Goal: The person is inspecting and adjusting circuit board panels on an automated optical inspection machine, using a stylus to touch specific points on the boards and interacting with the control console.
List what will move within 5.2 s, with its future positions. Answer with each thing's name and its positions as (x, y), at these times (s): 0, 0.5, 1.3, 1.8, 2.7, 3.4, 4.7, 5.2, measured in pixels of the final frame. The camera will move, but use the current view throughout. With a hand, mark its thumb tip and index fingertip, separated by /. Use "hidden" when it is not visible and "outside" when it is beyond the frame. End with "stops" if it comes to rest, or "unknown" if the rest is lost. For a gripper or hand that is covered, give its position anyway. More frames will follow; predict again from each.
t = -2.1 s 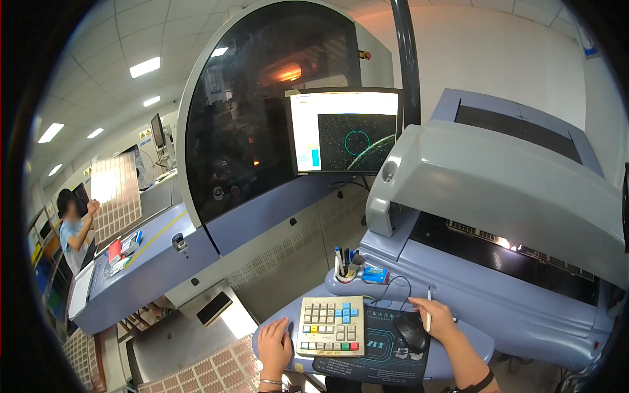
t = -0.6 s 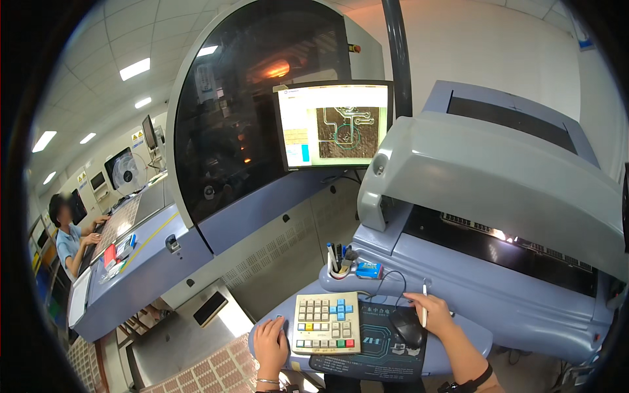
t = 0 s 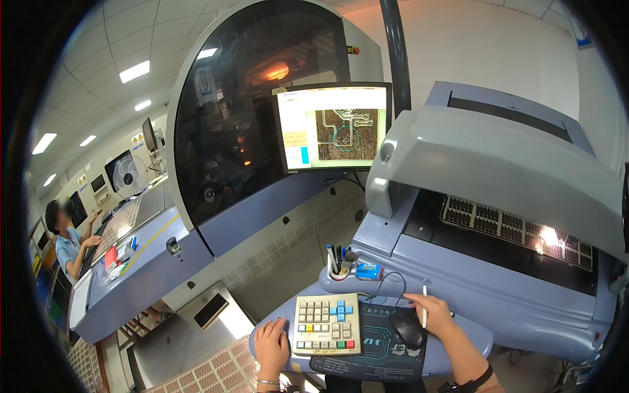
white stylus pen: (425, 307) (424, 306) (424, 307) (424, 306) (424, 307) (424, 306) (531, 247) (531, 242)
copper circuit board panel: (517, 229) (517, 229) (517, 229) (517, 229) (517, 229) (517, 229) (533, 203) (543, 201)
left hand: (283, 334)/(283, 321) (283, 334)/(283, 321) (282, 334)/(283, 322) (282, 334)/(283, 321) (282, 334)/(283, 322) (283, 334)/(282, 322) (275, 336)/(275, 322) (298, 354)/(300, 336)
right hand: (416, 304)/(407, 296) (416, 306)/(406, 296) (415, 305)/(406, 296) (415, 306)/(406, 295) (415, 307)/(406, 296) (415, 307)/(406, 296) (521, 248)/(526, 235) (531, 239)/(529, 229)

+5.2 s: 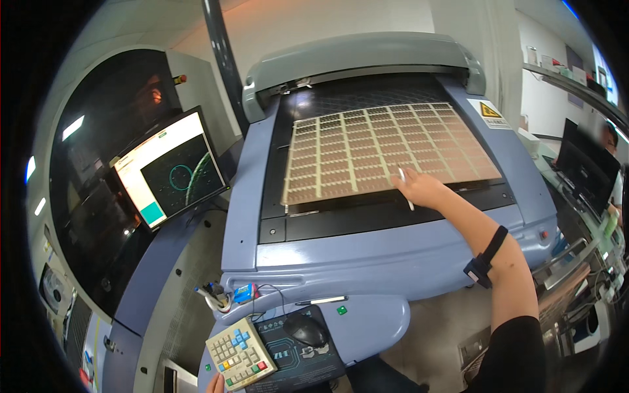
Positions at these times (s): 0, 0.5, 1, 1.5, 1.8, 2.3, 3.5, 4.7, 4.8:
white stylus pen: (406, 189) (498, 106) hidden hidden hidden hidden outside outside outside
copper circuit board panel: (385, 149) (347, 50) (533, 271) (550, 379) (528, 379) (524, 357) hidden (525, 359) (525, 359)
left hand: (230, 391)/(220, 376) outside/(254, 378) (281, 385)/(285, 369) (314, 376)/(323, 362) (316, 379)/(327, 367) outside outside unknown
right hand: (405, 185)/(397, 177) (487, 86)/(476, 59) unknown

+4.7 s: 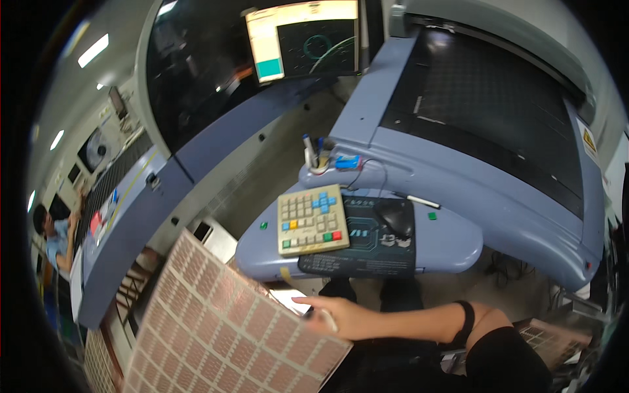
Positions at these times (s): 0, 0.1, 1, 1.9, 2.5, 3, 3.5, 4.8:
white stylus pen: (328, 319) (363, 280) hidden (564, 166) (539, 161) (464, 212) (433, 189) (416, 200)
copper circuit board panel: (226, 334) (224, 289) (514, 101) (498, 103) (509, 97) (498, 99) stops
left hand: (165, 373)/(169, 372) (152, 356)/(155, 353) (464, 144)/(478, 123) (464, 147)/(465, 131) (433, 388)/(473, 368) (260, 245)/(259, 236) (274, 243)/(270, 229) (264, 247)/(261, 231)
right hand: (309, 323)/(297, 300) (338, 282)/(333, 269) (597, 181)/(593, 178) (560, 162)/(561, 155) (532, 155)/(532, 139) (456, 204)/(453, 191) (425, 180)/(421, 168) (407, 200)/(400, 185)

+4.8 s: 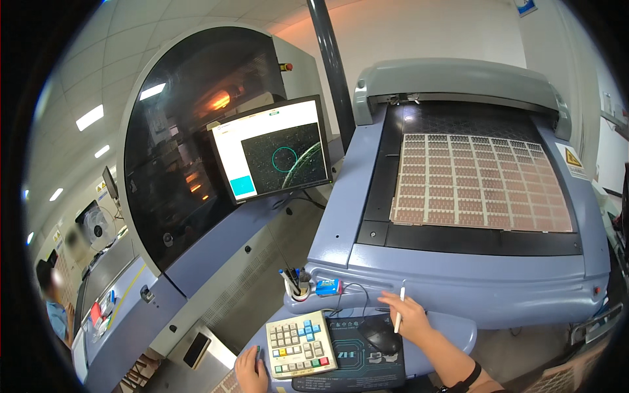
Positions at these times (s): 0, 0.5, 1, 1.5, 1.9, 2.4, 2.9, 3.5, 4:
right hand: (391, 310)/(382, 300) (388, 312)/(378, 303) (390, 310)/(379, 302) (392, 309)/(381, 303) (396, 308)/(383, 300) (399, 306)/(395, 290) (395, 306)/(390, 298) stops

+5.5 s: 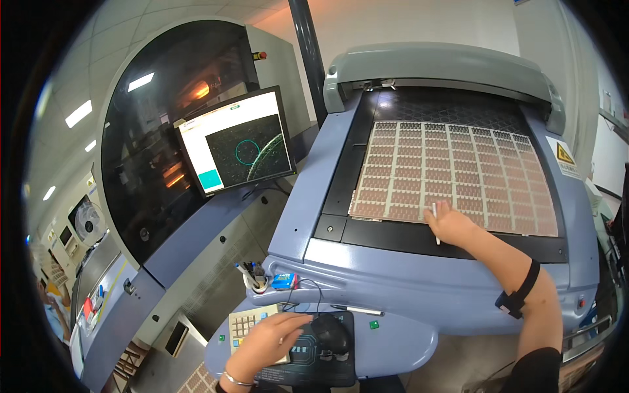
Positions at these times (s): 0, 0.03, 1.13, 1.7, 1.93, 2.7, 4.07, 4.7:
white stylus pen: (435, 223) (434, 222) (572, 214) (547, 218) (524, 213) (476, 210) (361, 309) (354, 311)
copper circuit board panel: (452, 174) (452, 173) (506, 130) (447, 169) (442, 171) (427, 184) stops
left hand: (301, 334)/(310, 319) (308, 333)/(317, 318) (455, 217)/(453, 180) (420, 226)/(417, 205) (411, 231)/(410, 210) (367, 290)/(377, 266) (229, 347)/(226, 335) (228, 348)/(228, 337)
right hand: (434, 225)/(430, 207) (435, 223)/(429, 206) (573, 187)/(577, 185) (544, 212)/(540, 221) (522, 209)/(523, 200) (467, 212)/(468, 201) (354, 303)/(344, 298) (348, 310)/(336, 299)

